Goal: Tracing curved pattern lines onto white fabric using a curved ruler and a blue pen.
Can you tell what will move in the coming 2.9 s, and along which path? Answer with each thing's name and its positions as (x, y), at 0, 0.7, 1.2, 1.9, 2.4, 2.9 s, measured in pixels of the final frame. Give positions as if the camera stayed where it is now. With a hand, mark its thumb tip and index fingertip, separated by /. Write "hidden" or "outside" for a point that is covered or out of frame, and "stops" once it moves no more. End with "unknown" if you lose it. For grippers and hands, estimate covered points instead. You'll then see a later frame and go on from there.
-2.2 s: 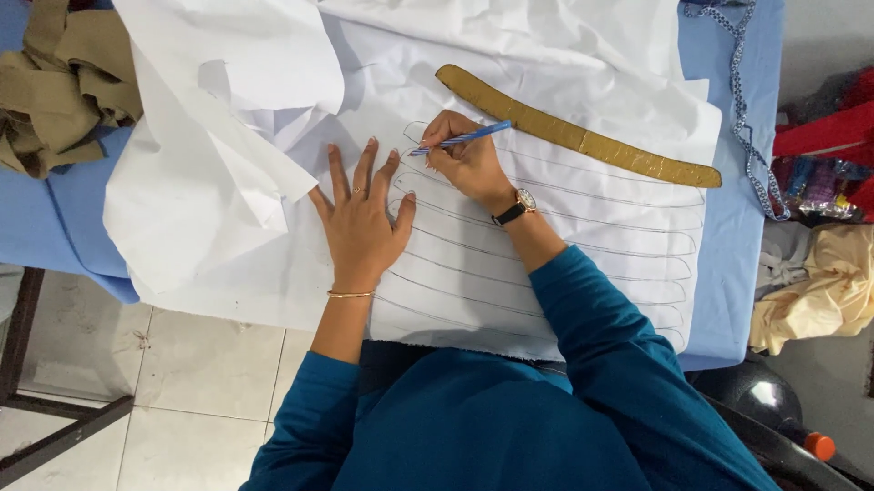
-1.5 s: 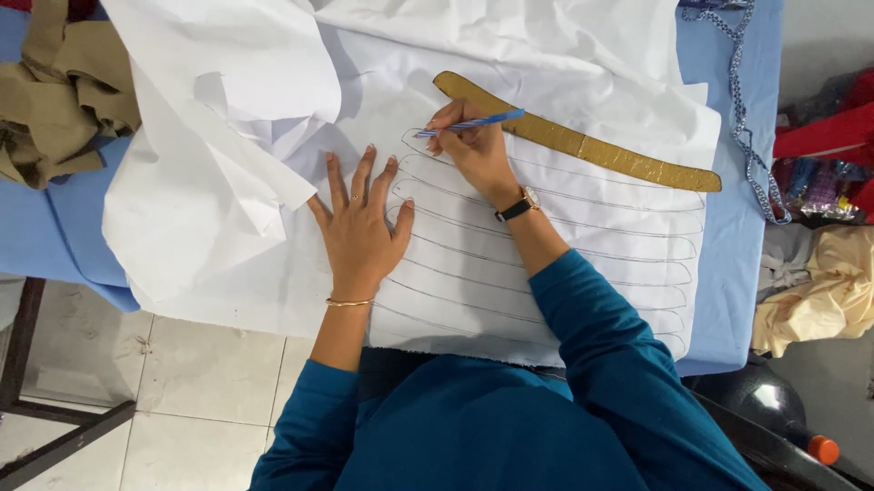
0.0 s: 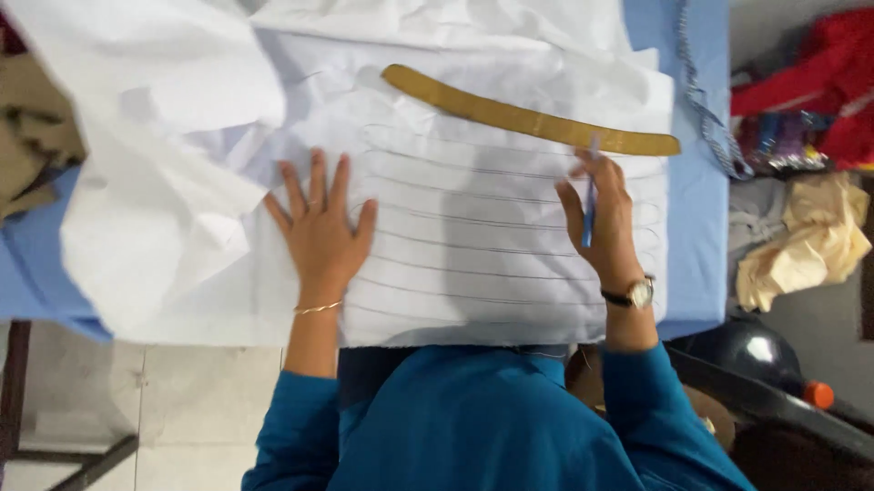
blue pen: (590, 194) (680, 284) (671, 279) (692, 274) stops
white fabric sheet: (369, 164) (380, 161) (358, 162) (352, 161) (346, 183) (330, 171)
left hand: (370, 201)/(344, 157) (166, 246)/(85, 256) (35, 238)/(43, 243) (113, 275)/(85, 254) (64, 199)/(50, 172) outside
right hand: (567, 181)/(577, 154) (659, 264)/(681, 276) (652, 262)/(678, 268) (654, 259)/(688, 262) (661, 252)/(682, 264) (668, 253)/(687, 265)

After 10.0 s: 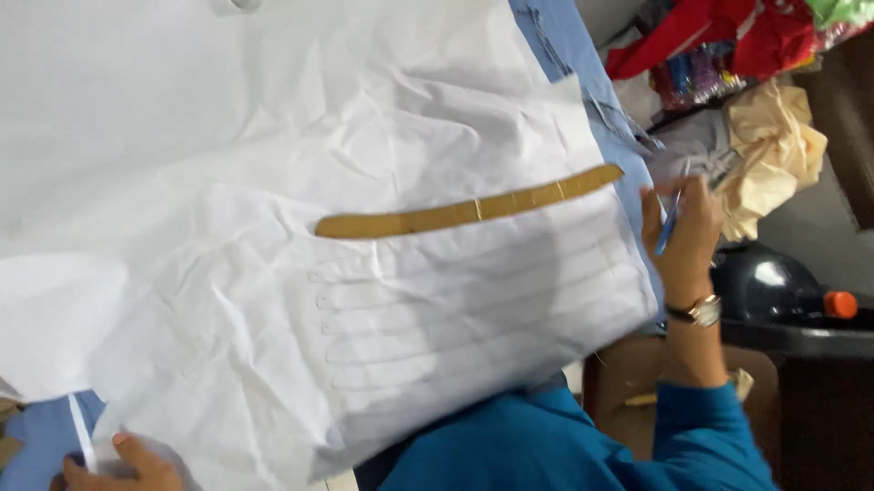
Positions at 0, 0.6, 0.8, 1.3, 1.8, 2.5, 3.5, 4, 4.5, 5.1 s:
blue pen: (671, 218) (674, 290) (684, 294) (668, 250) (581, 153) (523, 219) (532, 94) (526, 71) (536, 146) (549, 249)
tan curved ruler: (472, 211) (472, 211) (472, 211) (472, 211) (472, 211) (472, 211) (472, 211) (472, 211) (472, 211) (575, 201)
white fabric sheet: (301, 253) (344, 324) (346, 331) (379, 326) (359, 286) (356, 280) (339, 260) (329, 254) (343, 263) (343, 263)
right hand: (643, 184)/(664, 196) (633, 278)/(668, 275) (646, 285)/(680, 280) (634, 235)/(652, 213) (554, 168)/(573, 146) (505, 213)/(512, 185) (504, 94)/(544, 48) (517, 57)/(517, 58) unknown

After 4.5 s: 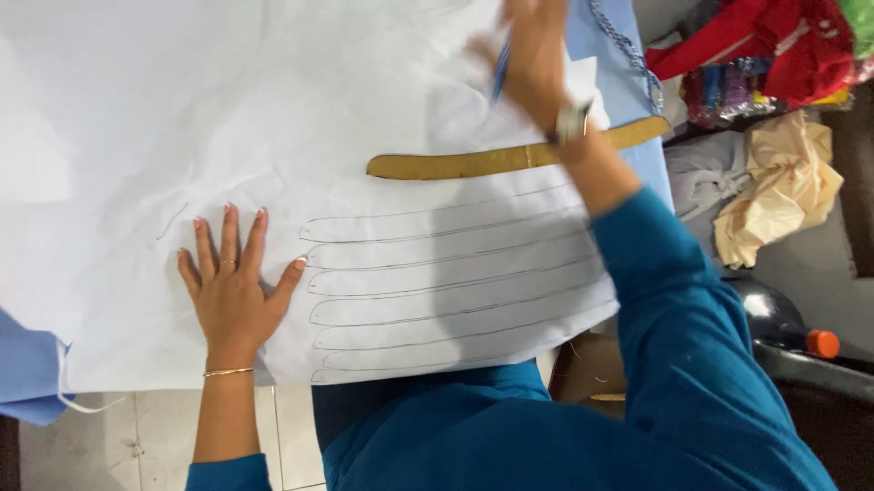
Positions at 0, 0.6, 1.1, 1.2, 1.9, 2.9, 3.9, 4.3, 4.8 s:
blue pen: (525, 78) (515, 177) (362, 211) (352, 211) (610, 194) (628, 196) stops
tan curved ruler: (522, 157) (558, 156) (450, 182) (444, 186) (445, 186) (449, 187) (450, 187) (460, 184) (459, 186)
left hand: (300, 265)/(263, 213) (297, 263)/(253, 213) (298, 263)/(255, 214) (297, 263)/(254, 215) (411, 256)/(389, 210) (412, 260)/(395, 210) (411, 261)/(389, 210) (409, 261)/(384, 211) (413, 261)/(391, 209)

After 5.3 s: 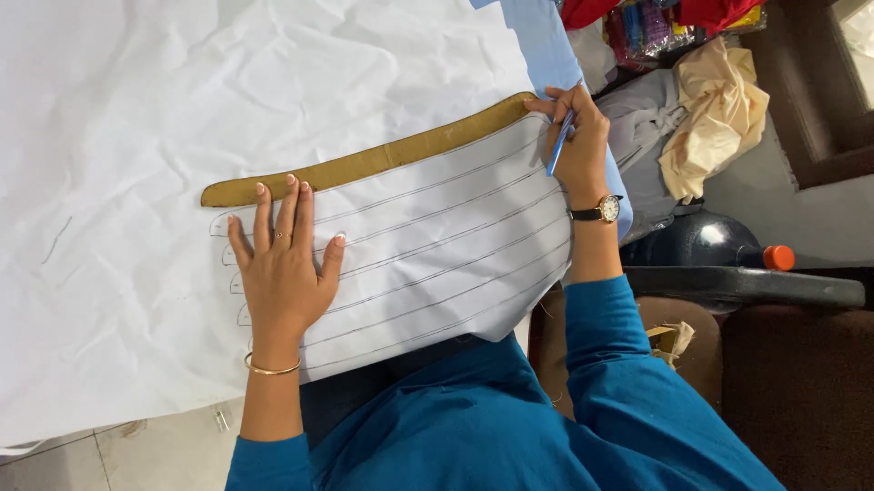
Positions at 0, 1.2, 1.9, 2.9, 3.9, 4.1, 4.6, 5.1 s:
blue pen: (563, 132) (563, 128) (560, 132) (560, 131) (568, 91) (464, 96) (432, 98) (420, 107)
left hand: (339, 237)/(305, 187) (347, 226)/(320, 183) (416, 207)/(389, 160) (416, 208)/(397, 162) (412, 208)/(393, 164) (410, 208)/(391, 164) (413, 213)/(390, 163) (412, 216)/(390, 168)
right hand: (564, 126)/(564, 124) (566, 122)/(564, 120) (562, 119)/(558, 121) (565, 119)/(562, 118) (532, 66)/(523, 85) (435, 93)/(440, 100) (404, 107)/(413, 114) (388, 112)/(395, 122)

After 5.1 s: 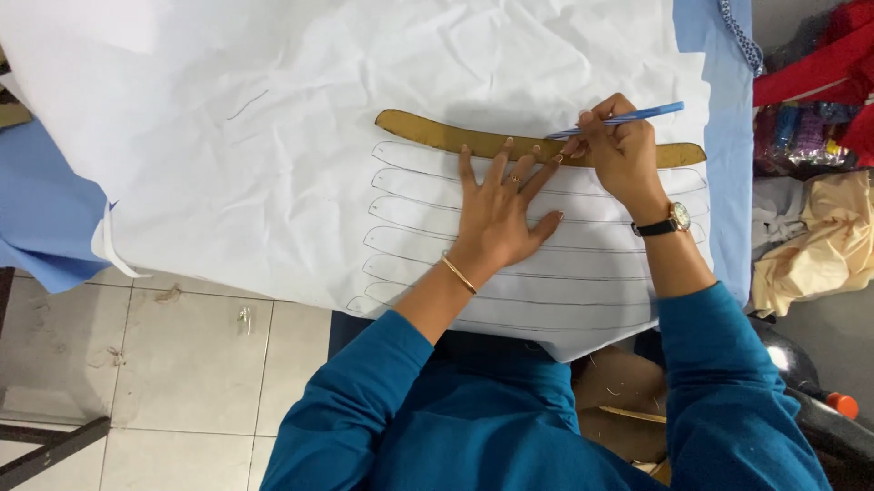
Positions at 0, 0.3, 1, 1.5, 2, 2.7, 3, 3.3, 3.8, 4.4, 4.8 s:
blue pen: (615, 120) (569, 112) (491, 95) (479, 94) (419, 76) (396, 86) (398, 84) (404, 76) (395, 87) (397, 94) (415, 101)
left hand: (560, 215)/(558, 163) (560, 213)/(553, 164) (561, 213)/(543, 175) (559, 214)/(544, 169) (559, 215)/(533, 178) (563, 214)/(537, 167) (562, 214)/(541, 158) (561, 215)/(539, 168) (561, 214)/(558, 155) (558, 212)/(554, 154) (559, 215)/(531, 180)
right hand: (582, 113)/(581, 124) (537, 110)/(544, 124) (462, 103)/(472, 113) (450, 104)/(461, 114) (393, 88)/(404, 100) (371, 104)/(388, 113) (372, 99)/(388, 108) (378, 89)/(395, 102) (371, 100)/(393, 109) (372, 109)/(394, 117) (390, 116)/(411, 122)

